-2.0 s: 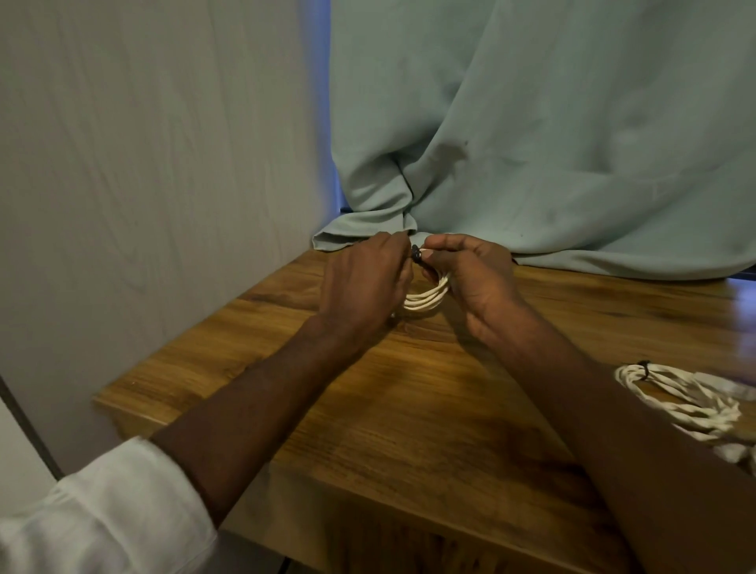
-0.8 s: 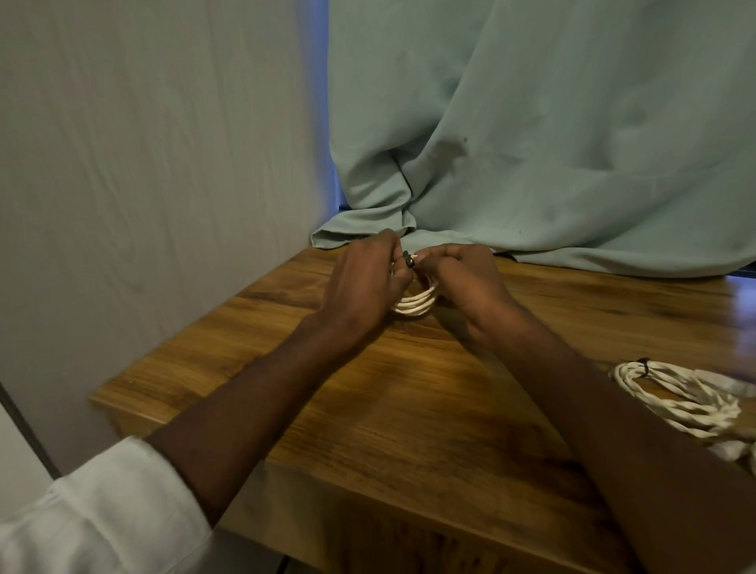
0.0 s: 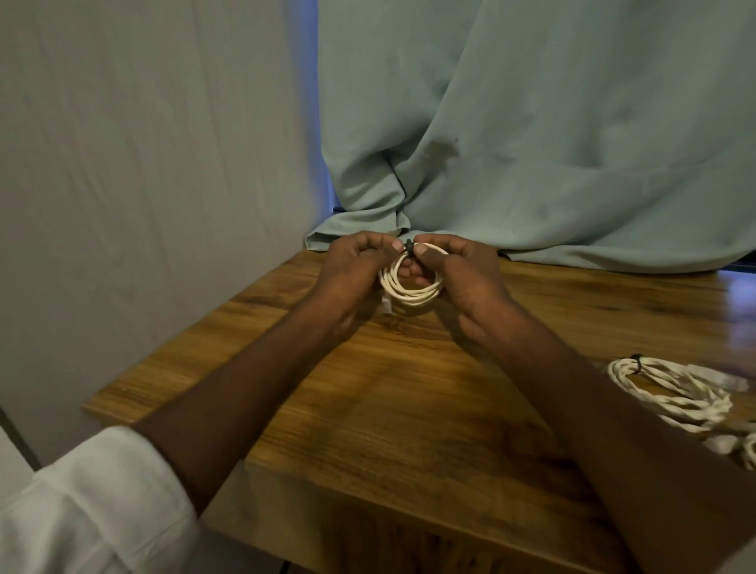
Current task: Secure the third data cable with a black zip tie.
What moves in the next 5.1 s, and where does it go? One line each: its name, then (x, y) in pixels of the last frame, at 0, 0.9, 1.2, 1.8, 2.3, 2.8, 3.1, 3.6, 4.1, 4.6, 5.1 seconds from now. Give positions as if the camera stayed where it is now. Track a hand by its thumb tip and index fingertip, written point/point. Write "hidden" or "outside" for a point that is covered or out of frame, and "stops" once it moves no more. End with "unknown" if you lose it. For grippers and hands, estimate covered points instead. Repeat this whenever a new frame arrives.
small coiled white cable: (411, 275) (400, 265) (412, 242) (409, 243) (406, 245) (416, 270) (416, 269) (415, 273) (422, 279) (492, 317) (517, 359)
twisted white cable coil: (672, 391) (672, 391) (672, 391) (672, 391) (672, 391) (672, 391) (672, 391) (672, 391) (672, 391) (672, 391) (643, 384)
left hand: (398, 247)/(403, 250) (383, 237)/(393, 243) (387, 227)/(407, 227) (387, 257)/(393, 247) (390, 246)/(404, 239) (413, 240)/(425, 256) (414, 242)/(425, 254) (414, 250)/(418, 250) (414, 264)/(417, 259) (477, 311)/(485, 300) (509, 334)/(504, 334)
right hand: (422, 255)/(417, 246) (422, 254)/(415, 240) (435, 240)/(428, 224) (422, 265)/(423, 251) (426, 252)/(420, 239) (428, 257)/(419, 262) (424, 260)/(419, 256) (431, 254)/(430, 242) (433, 260)/(439, 236) (590, 261)/(562, 250) (612, 413)/(630, 382)

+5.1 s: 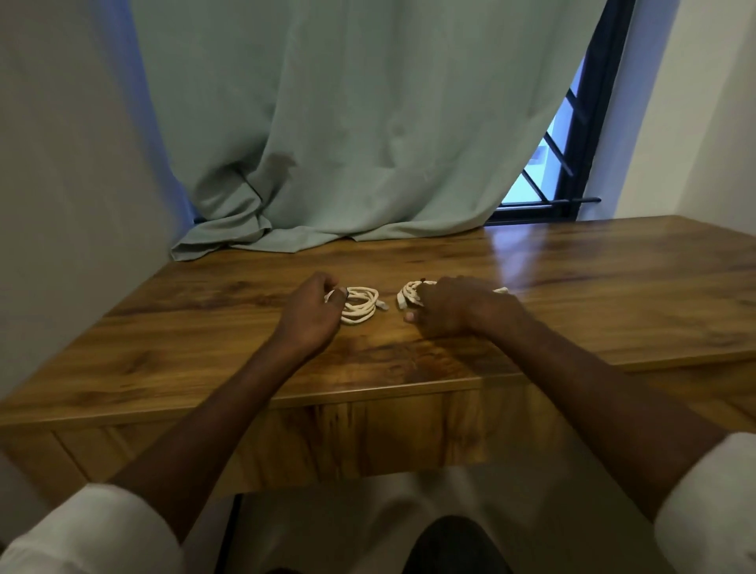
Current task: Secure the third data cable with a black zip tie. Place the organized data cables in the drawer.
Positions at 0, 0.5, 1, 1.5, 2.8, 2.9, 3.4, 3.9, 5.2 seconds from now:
small coiled white cable: (357, 304) (360, 302) (357, 297) (570, 277) outside stops
twisted white cable coil: (415, 295) (401, 297) (401, 288) (628, 243) hidden hidden hidden hidden hidden
loose white cable bundle: (501, 292) (501, 292) (501, 292) (501, 292) (501, 292) (501, 292) (485, 308) (729, 330) outside
wooden drawer: (721, 405) (721, 405) (721, 405) (721, 405) (721, 405) (721, 405) (721, 405) (721, 405) outside
left hand: (344, 286)/(342, 288) (372, 310)/(360, 294) (360, 307)/(354, 302) (580, 305)/(571, 286) outside (635, 343)/(630, 340) (490, 332)/(474, 308) (733, 359)/(703, 324) unknown
right hand: (405, 316)/(418, 299) (405, 318)/(407, 286) (403, 296)/(410, 294) (628, 253)/(625, 244) outside (713, 340)/(699, 328) (502, 328)/(497, 307) (747, 364)/outside outside

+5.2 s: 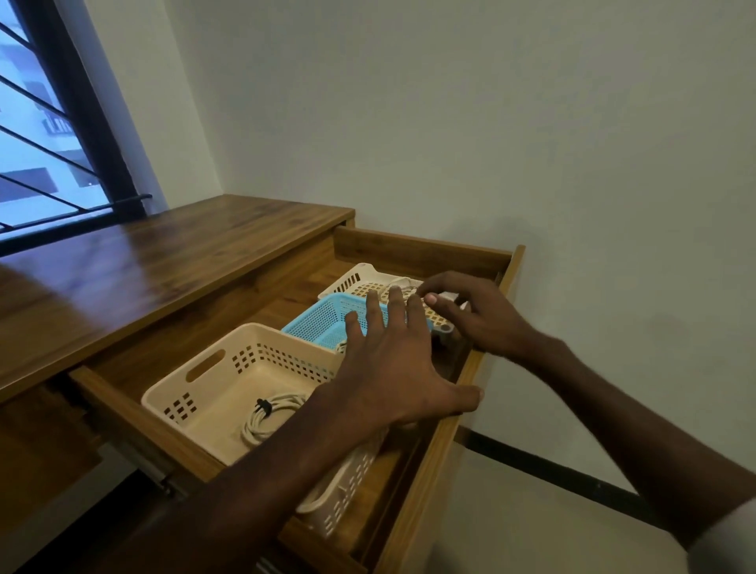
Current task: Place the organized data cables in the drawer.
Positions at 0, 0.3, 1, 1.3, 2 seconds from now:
wooden drawer: (325, 385) (318, 377) (289, 352) (265, 345) (241, 327)
left hand: (476, 384)/(418, 286) (451, 379)/(391, 289) (335, 338)/(265, 269) (291, 318)/(218, 267) (218, 318)/(182, 295)
right hand: (431, 290)/(420, 289) (418, 285)/(407, 283) (335, 287)/(317, 255) (298, 322)/(279, 261) (248, 309)/(235, 260)

